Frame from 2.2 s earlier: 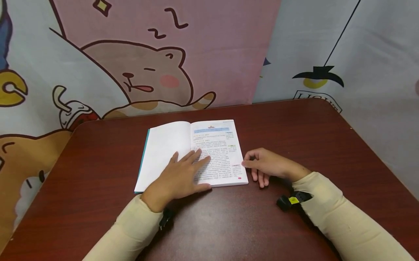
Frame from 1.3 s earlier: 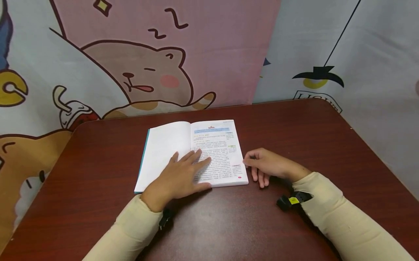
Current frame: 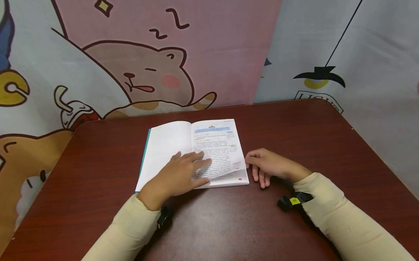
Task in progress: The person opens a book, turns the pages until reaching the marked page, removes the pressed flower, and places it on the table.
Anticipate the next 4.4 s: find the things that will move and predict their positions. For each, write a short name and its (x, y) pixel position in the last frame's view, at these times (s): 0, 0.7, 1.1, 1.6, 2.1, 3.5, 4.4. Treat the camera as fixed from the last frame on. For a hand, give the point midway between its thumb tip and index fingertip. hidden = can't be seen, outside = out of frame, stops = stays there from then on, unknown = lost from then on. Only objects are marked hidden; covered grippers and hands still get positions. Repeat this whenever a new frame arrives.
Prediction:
left hand: (214, 171) (217, 162) (218, 156) (217, 160) (212, 168) (206, 159) (201, 153)

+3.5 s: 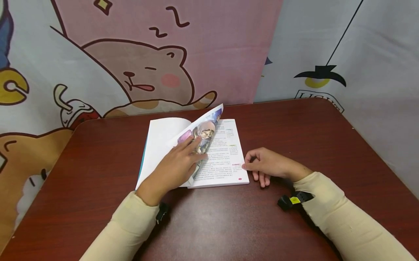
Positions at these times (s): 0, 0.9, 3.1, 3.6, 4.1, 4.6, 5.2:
left hand: (206, 159) (201, 153) (196, 151) (212, 165) (217, 173) stops

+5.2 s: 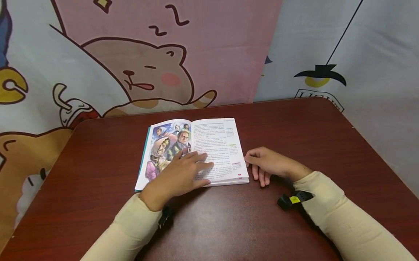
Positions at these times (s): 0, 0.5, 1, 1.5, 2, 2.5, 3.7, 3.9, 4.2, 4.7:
left hand: (216, 174) (216, 175) (214, 174) (215, 171) (215, 163) (217, 155) (209, 171) (209, 170) (211, 167) (209, 166)

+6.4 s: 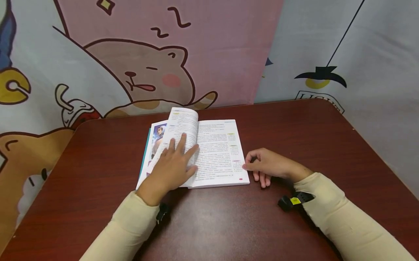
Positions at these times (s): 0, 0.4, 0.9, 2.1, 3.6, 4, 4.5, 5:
left hand: (202, 156) (200, 156) (198, 157) (211, 165) (216, 173) (216, 174) (214, 174) (215, 170)

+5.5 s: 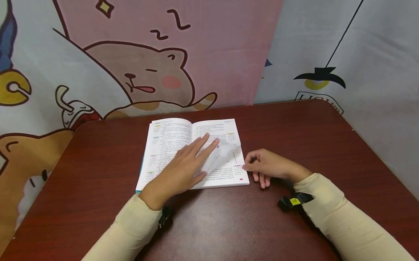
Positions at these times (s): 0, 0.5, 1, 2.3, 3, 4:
left hand: (216, 159) (215, 165) (209, 165) (205, 162) stops

